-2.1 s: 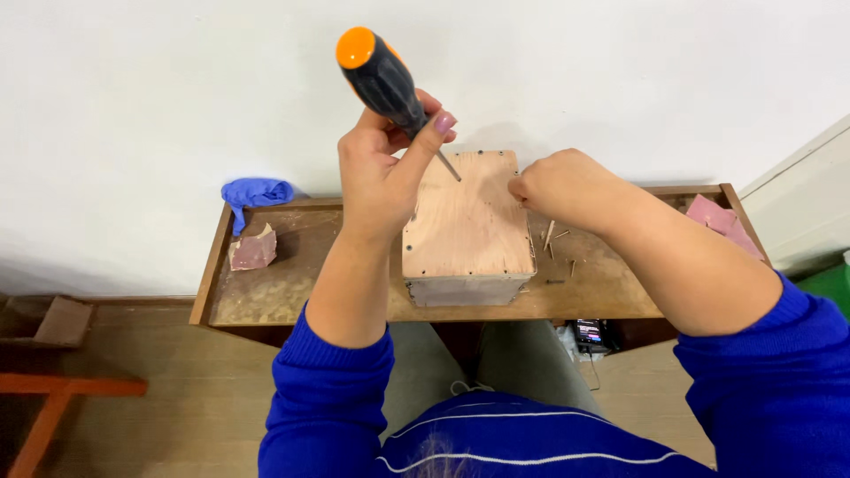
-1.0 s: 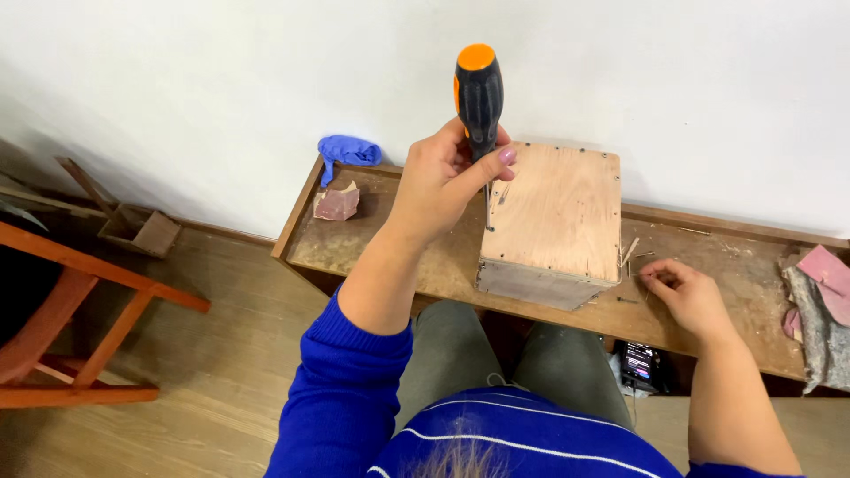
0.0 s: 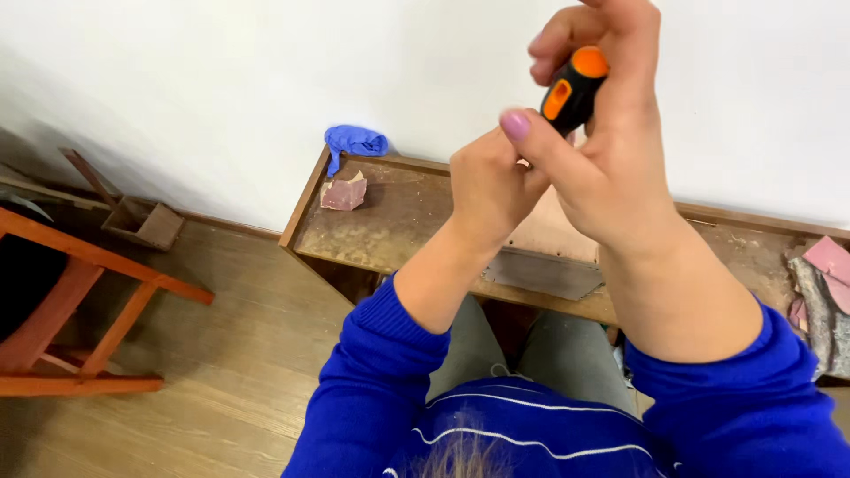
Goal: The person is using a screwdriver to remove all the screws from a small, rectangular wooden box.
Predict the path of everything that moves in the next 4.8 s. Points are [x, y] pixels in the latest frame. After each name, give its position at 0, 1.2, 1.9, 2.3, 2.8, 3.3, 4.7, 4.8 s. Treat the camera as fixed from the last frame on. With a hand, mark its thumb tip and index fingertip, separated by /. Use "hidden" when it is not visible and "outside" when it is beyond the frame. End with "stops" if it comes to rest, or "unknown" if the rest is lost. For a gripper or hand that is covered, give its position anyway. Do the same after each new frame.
black and orange screwdriver: [563, 113] [524, 105] [525, 109] [535, 105] [545, 89] [545, 122] [814, 304] [838, 360]
left hand: [560, 142]/[527, 154] [517, 234]/[520, 197] [516, 237]/[520, 199] [513, 237]/[519, 200] [512, 236]/[518, 199] [513, 236]/[516, 198] [421, 218]/[430, 232] [427, 222]/[441, 226]
right hand: [520, 111]/[584, 5] [534, 19]/[551, 14] [540, 23]/[544, 52] [572, 20]/[563, 52] outside/[547, 20] [587, 50]/[561, 90] [776, 294]/[815, 275] [815, 343]/[843, 323]

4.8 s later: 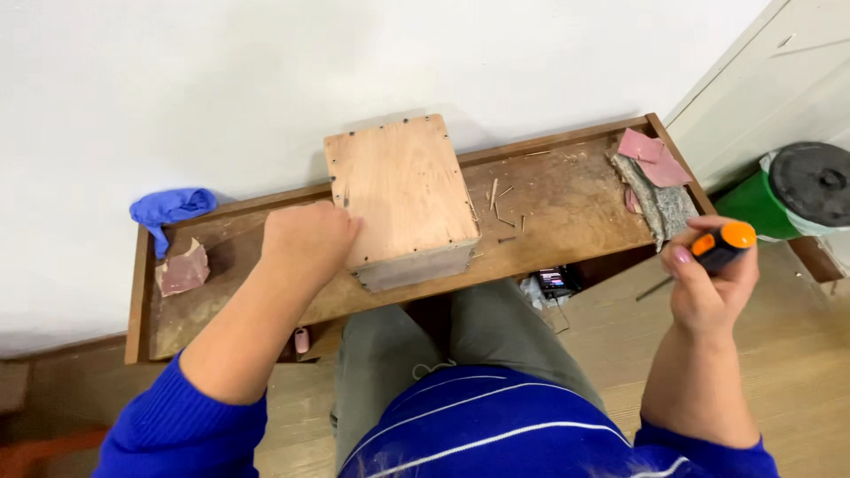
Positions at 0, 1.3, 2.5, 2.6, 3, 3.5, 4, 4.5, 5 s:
black and orange screwdriver: [699, 258] [819, 346] outside outside [746, 207] [422, 72] [405, 75] [354, 67] [353, 74]
small metal screw: [336, 198] [336, 198] [336, 198] [338, 198] [347, 196] [377, 190] [371, 185] [351, 192] [352, 192]
left hand: [316, 243]/[333, 242] [598, 217]/[553, 179] [701, 204]/[670, 165] [725, 225]/[705, 184] [489, 184]/[487, 164] [420, 219]/[406, 182] [417, 217]/[402, 180] stops
right hand: [679, 249]/[695, 224] [798, 330]/[815, 314] outside outside [817, 164]/[785, 157] outside outside outside/[349, 47] outside/[333, 14]

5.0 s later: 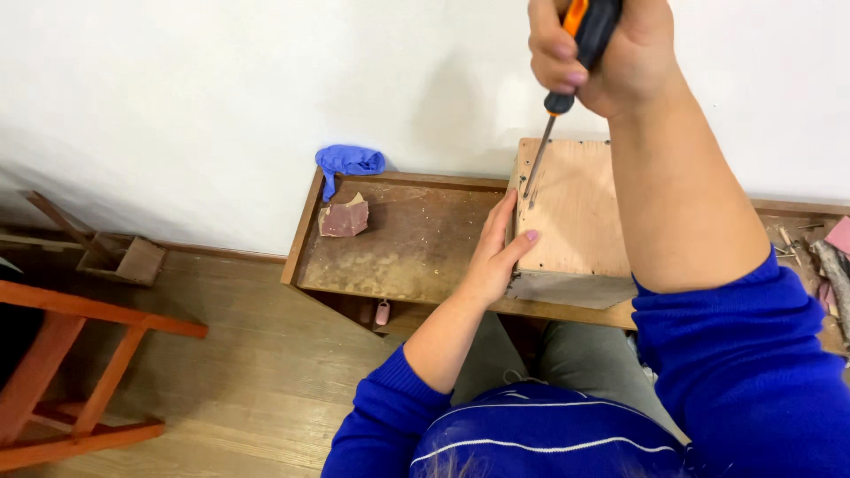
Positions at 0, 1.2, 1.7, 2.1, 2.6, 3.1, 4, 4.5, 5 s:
black and orange screwdriver: [567, 80] [558, 74] [551, 76] [551, 68] [554, 58] [553, 65] [531, 71] [538, 53] [538, 57]
left hand: [532, 231]/[515, 190] [579, 11]/outside [597, 6]/[578, 24] unknown
right hand: outside/[567, 17] outside [576, 32]/[531, 54] [548, 53]/[552, 50] [545, 47]/[526, 35] [562, 44]/[527, 65] [540, 75]/[538, 50] [528, 86]/[514, 41] [517, 126]/[523, 106]

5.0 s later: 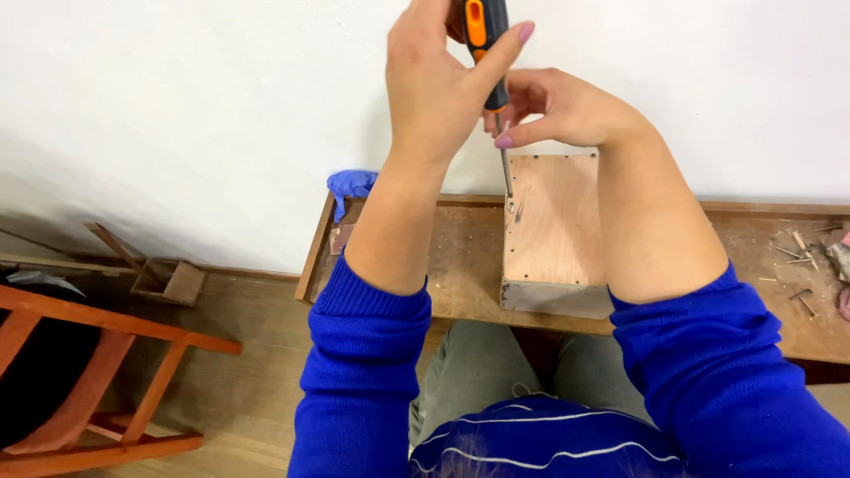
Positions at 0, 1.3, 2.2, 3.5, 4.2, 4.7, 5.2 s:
black and orange screwdriver: [494, 82] [493, 79] [498, 96] [526, 93] [507, 87] [525, 85] [518, 127]
small metal screw: [511, 207] hidden [807, 257] hidden hidden hidden hidden
left hand: [524, 26]/[479, 26] [519, 31]/outside [519, 59]/[490, 21] [540, 232]/[513, 193] [538, 228]/[528, 190] stops
right hand: [498, 144]/[503, 125] [504, 210]/[522, 205] [812, 264]/[811, 258] [510, 17]/[521, 22] outside/[492, 23] outside/[522, 24] [497, 43]/[527, 78]

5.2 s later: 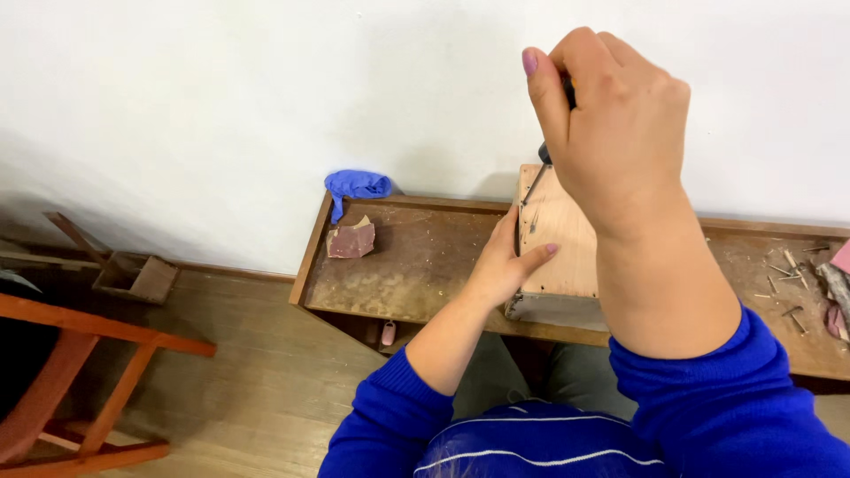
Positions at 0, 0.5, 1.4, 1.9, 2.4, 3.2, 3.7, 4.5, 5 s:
black and orange screwdriver: [555, 139] [562, 103] [552, 90] [562, 99] [553, 101] [573, 108] [559, 103] [560, 84] [537, 94]
right hand: [541, 49]/[569, 88] outside/[574, 26] outside/[554, 42] outside/[580, 48] outside/[569, 46] outside/[578, 54] [570, 2]/[564, 53] outside/[565, 28] [521, 3]/[538, 40]

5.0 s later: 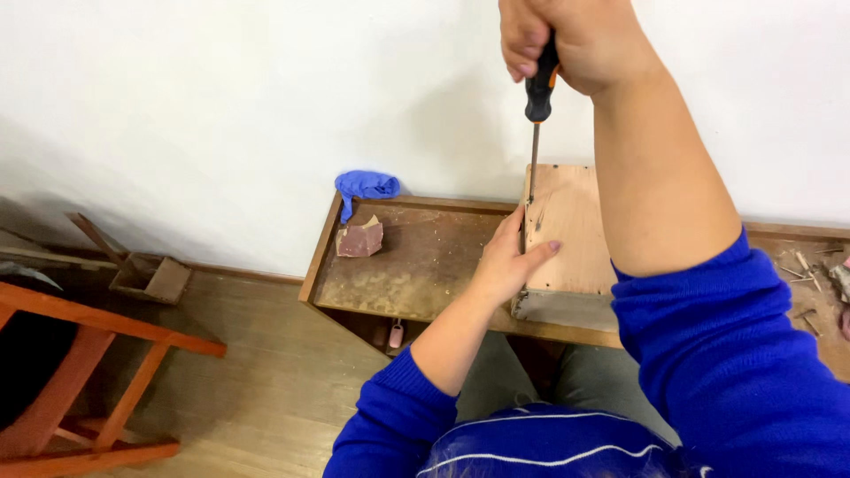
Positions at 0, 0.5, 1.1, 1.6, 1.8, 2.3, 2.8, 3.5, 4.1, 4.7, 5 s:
black and orange screwdriver: [539, 93] [584, 111] [549, 78] [539, 83] [565, 96] [553, 85] [556, 85] [540, 90] [556, 88] [548, 77] [523, 100]
right hand: [523, 7]/[540, 41] [623, 18]/[625, 64] outside/[526, 44] outside/[532, 39] outside/[579, 41] outside/[558, 40] outside/[544, 26] [523, 14]/[520, 48] [549, 13]/[540, 44] outside/[529, 22] [465, 6]/[513, 49]

